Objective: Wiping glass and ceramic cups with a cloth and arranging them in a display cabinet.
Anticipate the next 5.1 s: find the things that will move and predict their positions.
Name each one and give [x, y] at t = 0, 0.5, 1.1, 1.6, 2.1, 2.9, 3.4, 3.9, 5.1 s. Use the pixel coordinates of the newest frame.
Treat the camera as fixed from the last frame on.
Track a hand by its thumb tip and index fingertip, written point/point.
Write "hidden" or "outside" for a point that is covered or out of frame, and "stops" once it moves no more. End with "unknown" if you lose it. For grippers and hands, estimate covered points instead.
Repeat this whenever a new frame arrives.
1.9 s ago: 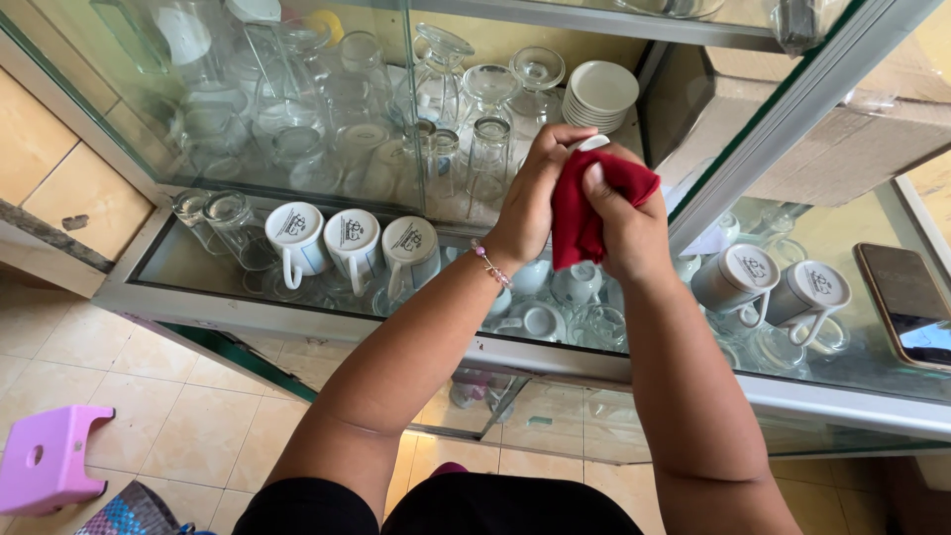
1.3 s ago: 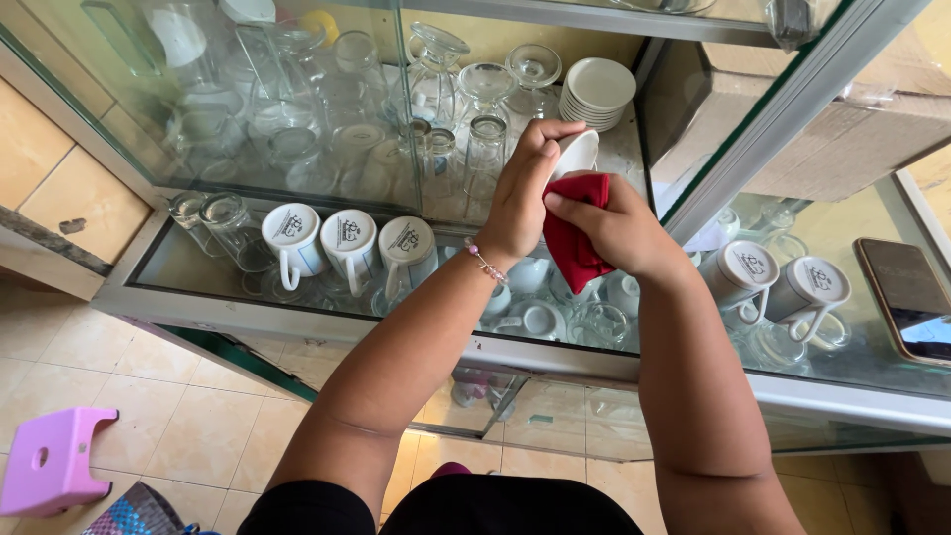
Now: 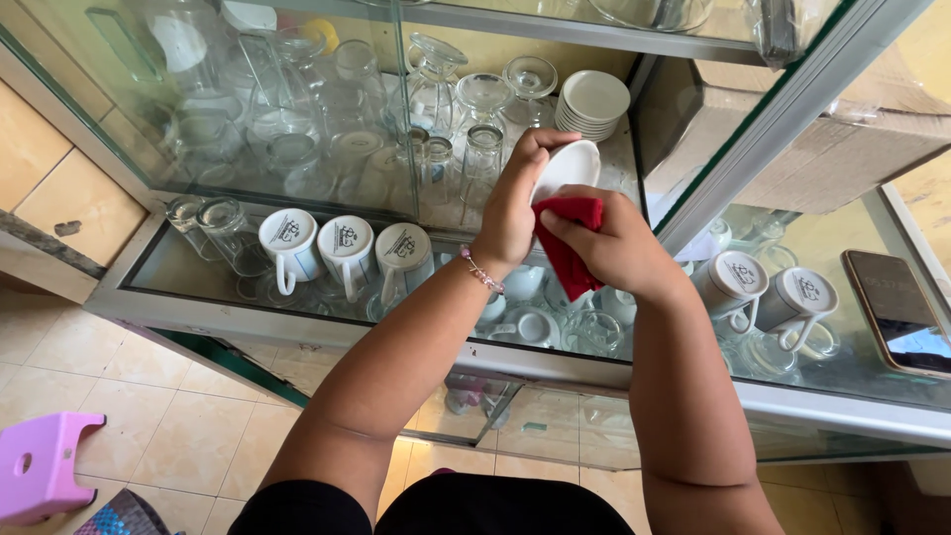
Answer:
red cloth: [569, 238] [635, 142] [631, 155] [620, 153] [604, 153] [536, 165] [557, 154] [582, 150] [543, 169]
small white saucer: [566, 175] [555, 169] [573, 162] [539, 151] [557, 171] [537, 170] [527, 170] [546, 176] [521, 157]
left hand: [538, 153]/[574, 143] [538, 142]/[546, 114] [562, 144]/[531, 91] [491, 133]/[542, 93] [506, 148]/[576, 113] [492, 140]/[547, 118] [502, 134]/[545, 122] [514, 143]/[557, 117] [492, 137]/[531, 108]
right hand: [551, 217]/[545, 213] [622, 155]/[641, 117] [602, 158]/[620, 117] [617, 153]/[628, 119] [586, 164]/[590, 120] [523, 198]/[517, 142] [541, 176]/[544, 127] [555, 176]/[553, 130] [537, 197]/[537, 136]

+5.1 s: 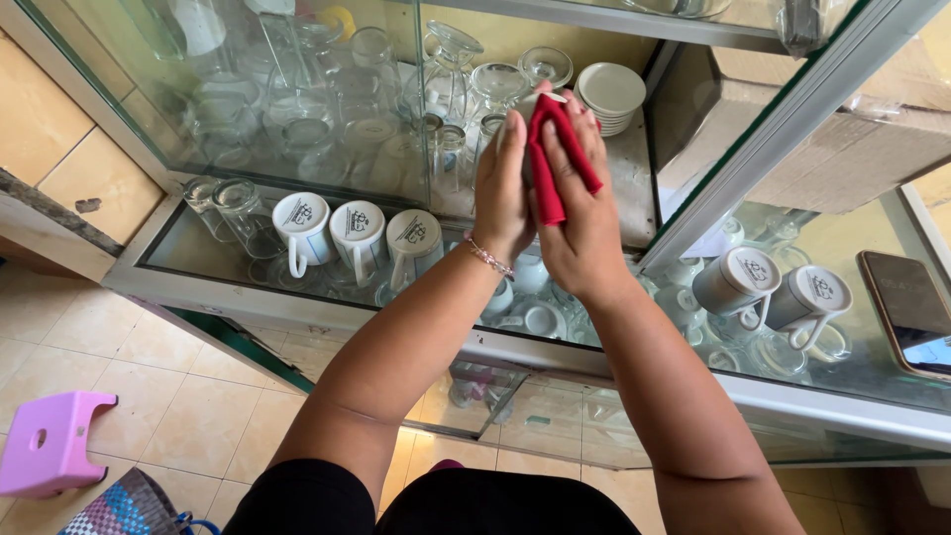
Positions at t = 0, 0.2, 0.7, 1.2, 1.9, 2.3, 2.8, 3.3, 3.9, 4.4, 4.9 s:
red cloth: [556, 153] [622, 132] [626, 132] [637, 133] [549, 168] [583, 160] [514, 200] [512, 205] [576, 156] [653, 140] [623, 153]
small white saucer: [533, 141] [578, 165] [576, 165] [583, 169] [503, 153] [508, 156] [513, 160] [518, 163] [558, 183] [599, 176] [562, 145]
left hand: [505, 120]/[544, 91] [564, 149]/[597, 131] [578, 155]/[598, 122] [579, 162]/[606, 124] [461, 133]/[486, 89] [566, 198]/[579, 129] [522, 161]/[570, 148] [514, 139]/[568, 148] [534, 128]/[536, 138] [585, 143]/[577, 125] [531, 124]/[523, 133]
right hand: [549, 182]/[551, 118] [587, 157]/[608, 96] [601, 152]/[619, 96] [609, 152]/[637, 98] [522, 206]/[551, 131] [546, 197]/[567, 128] [490, 255]/[478, 206] [494, 260]/[471, 234] [530, 205]/[554, 116] [615, 152]/[635, 118] [585, 165]/[609, 121]

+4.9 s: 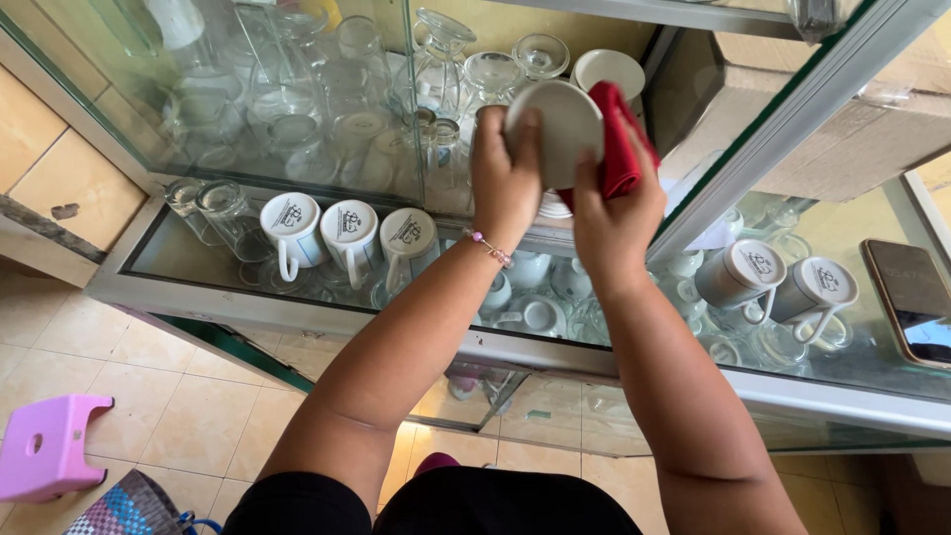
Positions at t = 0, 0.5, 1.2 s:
red cloth: [618, 141] [565, 152] [552, 133]
small white saucer: [556, 134] [515, 137] [521, 162]
left hand: [523, 112]/[515, 121] [534, 129]/[511, 108] [513, 118]/[556, 102]
right hand: [579, 154]/[604, 108] [546, 186]/[552, 129] [528, 180]/[559, 110]

